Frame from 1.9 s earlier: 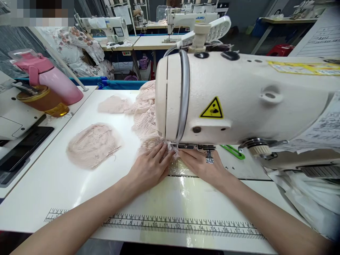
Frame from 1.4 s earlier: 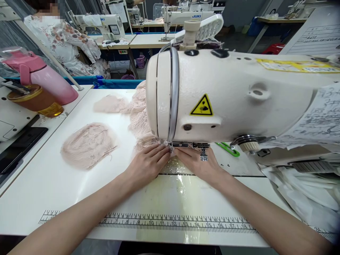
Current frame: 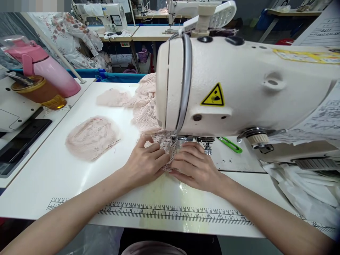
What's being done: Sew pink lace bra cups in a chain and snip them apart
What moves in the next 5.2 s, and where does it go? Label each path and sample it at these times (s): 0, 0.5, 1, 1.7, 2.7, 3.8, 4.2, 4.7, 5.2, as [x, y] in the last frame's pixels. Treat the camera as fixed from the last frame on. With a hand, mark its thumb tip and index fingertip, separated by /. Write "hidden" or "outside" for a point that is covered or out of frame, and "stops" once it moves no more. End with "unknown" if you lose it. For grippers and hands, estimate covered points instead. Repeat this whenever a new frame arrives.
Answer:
left hand: [167, 158]/[162, 163] [166, 165]/[175, 146] [160, 160]/[175, 147] [159, 160]/[174, 145] [171, 163]/[177, 146] [165, 152]/[168, 150] [164, 150]/[169, 148] [166, 151]/[172, 145] [167, 153]/[174, 145]
right hand: [171, 168]/[171, 166] [173, 166]/[170, 169] [170, 170]/[169, 172] [171, 169]/[171, 171] [185, 155]/[179, 159] [178, 157]/[170, 159] [179, 155]/[174, 157] [184, 150]/[177, 150] [185, 149]/[174, 146]

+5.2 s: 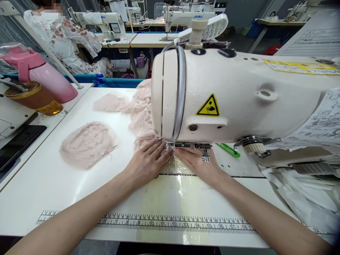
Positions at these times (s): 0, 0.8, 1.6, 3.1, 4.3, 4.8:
pink lace bra cup: [88, 145] [88, 145] [88, 145] [88, 145] [85, 147] [22, 132]
left hand: [165, 160]/[171, 151] [167, 163]/[174, 152] [166, 161]/[170, 149] [167, 162]/[169, 146] [75, 135]/[71, 140] outside
right hand: [183, 155]/[172, 152] [179, 159]/[174, 153] [174, 163]/[171, 154] [178, 154]/[182, 155] [181, 154]/[184, 157] [182, 155]/[184, 157]

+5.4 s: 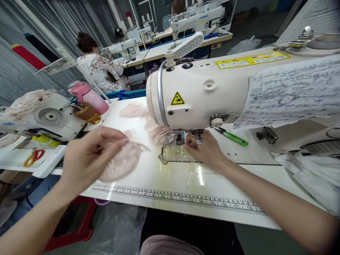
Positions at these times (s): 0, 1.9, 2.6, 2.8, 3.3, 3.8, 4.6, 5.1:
pink lace bra cup: [120, 159] [169, 164] [168, 162] [169, 160] [166, 152] [167, 147] stops
left hand: [123, 139]/[119, 137] [180, 153]/[181, 141] [180, 152]/[181, 142] [179, 159]/[179, 156] [157, 176]/[163, 173] [174, 158]/[176, 161] [170, 159]/[174, 158] [172, 159]/[177, 156]
right hand: [187, 142]/[188, 144] [197, 146]/[185, 142] [197, 143]/[185, 140] [192, 150]/[184, 151] [189, 156]/[185, 159] [191, 156]/[184, 154] [183, 156]/[179, 158] [185, 153]/[181, 155]

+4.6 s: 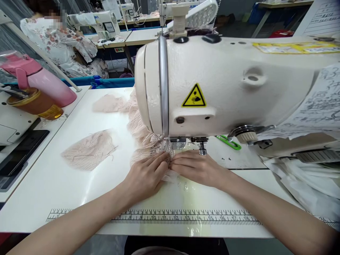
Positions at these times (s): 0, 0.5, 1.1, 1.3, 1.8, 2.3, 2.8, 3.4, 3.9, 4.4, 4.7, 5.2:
pink lace bra cup: [154, 156] [154, 154] [156, 150] [154, 150] [152, 149] [151, 147] [151, 146] [152, 146] [153, 145] [151, 143] stops
left hand: [161, 170]/[166, 168] [163, 169]/[170, 166] [168, 167]/[172, 160] [165, 166]/[170, 160] [158, 163]/[164, 160] [155, 158]/[161, 158] [160, 161]/[167, 146] [166, 162]/[170, 146] [163, 160]/[171, 150] [160, 157]/[168, 148] [159, 158]/[168, 147] [162, 161]/[168, 146]
right hand: [178, 167]/[172, 168] [180, 163]/[175, 164] [181, 156]/[175, 157] [180, 157]/[175, 159] [175, 160]/[169, 162] [176, 158]/[168, 160] unknown

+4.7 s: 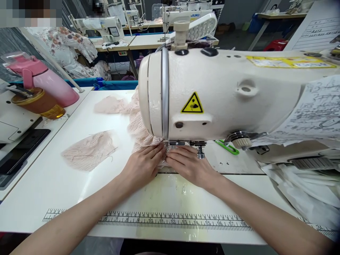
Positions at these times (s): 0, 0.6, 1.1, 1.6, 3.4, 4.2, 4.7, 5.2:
left hand: [158, 160]/[167, 149] [161, 164]/[167, 149] [163, 163]/[169, 148] [163, 164]/[172, 153] [165, 161]/[168, 149] [165, 161]/[171, 153] [161, 159]/[167, 150] [161, 159]/[167, 148]
right hand: [174, 160]/[167, 161] [176, 157]/[171, 157] [181, 153]/[173, 152] [185, 153]/[173, 151] [181, 153]/[175, 154] [176, 159]/[172, 154] [171, 163]/[168, 156] [172, 160]/[169, 149]

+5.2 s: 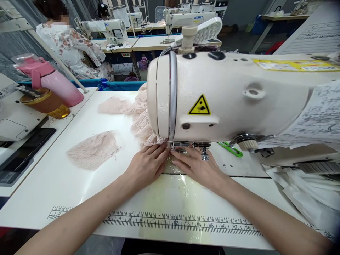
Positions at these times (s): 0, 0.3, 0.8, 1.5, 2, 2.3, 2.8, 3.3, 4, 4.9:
pink lace bra cup: [150, 140] [151, 138] [151, 136] [149, 133] [158, 133] [155, 136] stops
pink lace bra cup: [93, 150] [93, 150] [93, 150] [93, 150] [93, 150] [88, 154] [144, 183] [147, 191] [150, 188] [165, 196]
left hand: [164, 160]/[170, 149] [165, 160]/[170, 150] [166, 160]/[171, 150] [165, 157]/[168, 146] [151, 116]/[156, 111] [114, 158]/[113, 147] [148, 205]/[153, 190] [146, 187]/[147, 186] [148, 161]/[149, 165] [157, 179]/[167, 165]
right hand: [175, 161]/[172, 150] [176, 161]/[174, 148] [177, 160]/[174, 147] [183, 153]/[178, 147] [184, 152]/[183, 150] unknown

